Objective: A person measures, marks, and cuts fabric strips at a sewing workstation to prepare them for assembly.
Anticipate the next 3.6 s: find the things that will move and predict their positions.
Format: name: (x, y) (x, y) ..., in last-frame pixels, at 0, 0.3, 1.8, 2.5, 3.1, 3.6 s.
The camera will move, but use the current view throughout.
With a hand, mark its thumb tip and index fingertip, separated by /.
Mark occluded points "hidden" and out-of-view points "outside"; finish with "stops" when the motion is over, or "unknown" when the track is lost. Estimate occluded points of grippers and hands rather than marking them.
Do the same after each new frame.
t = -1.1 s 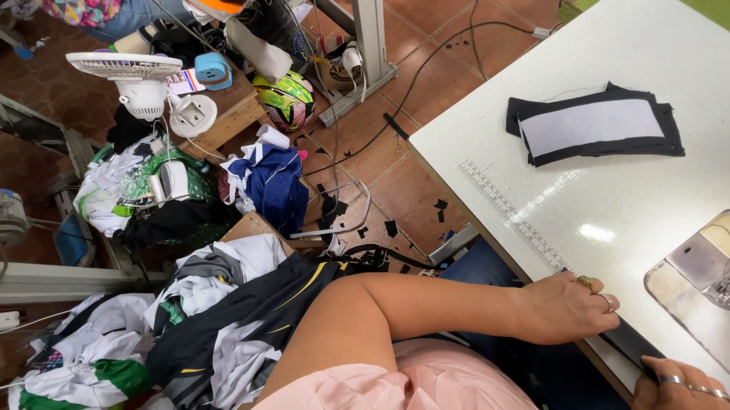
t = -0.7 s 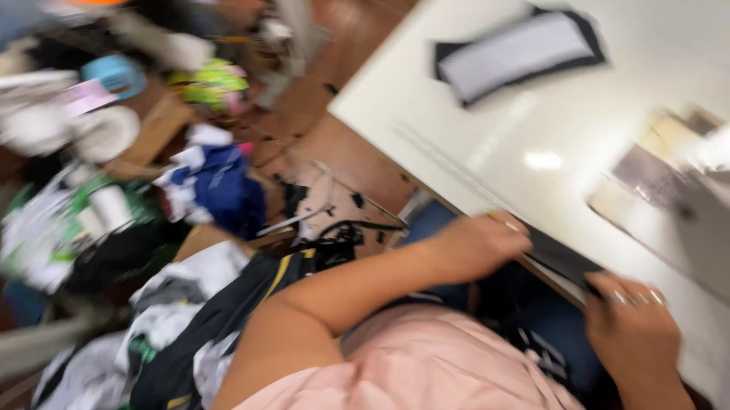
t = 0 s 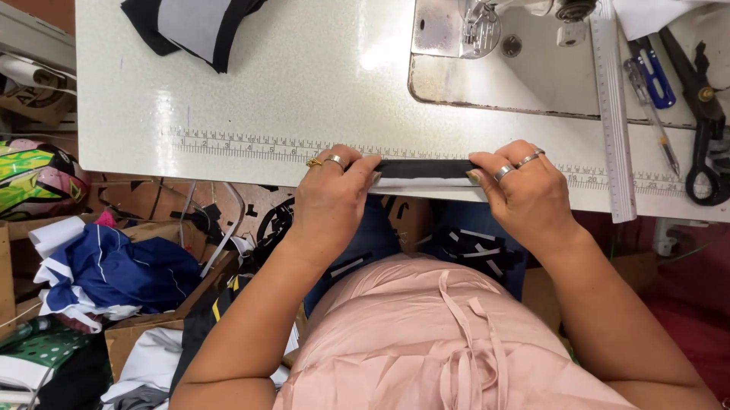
black fabric strip with white interfacing: (424, 173) (423, 175) (428, 176) (431, 170) (406, 172) (417, 165)
left hand: (370, 169)/(373, 160) (370, 170)/(372, 162) (440, 239)/(429, 184) (414, 226)/(399, 172) (407, 220)/(388, 164) (405, 215)/(386, 167)
right hand: (477, 166)/(475, 160) (478, 167)/(476, 161) (419, 216)/(412, 175) (441, 221)/(451, 172) (412, 224)/(414, 169) (434, 205)/(438, 156)

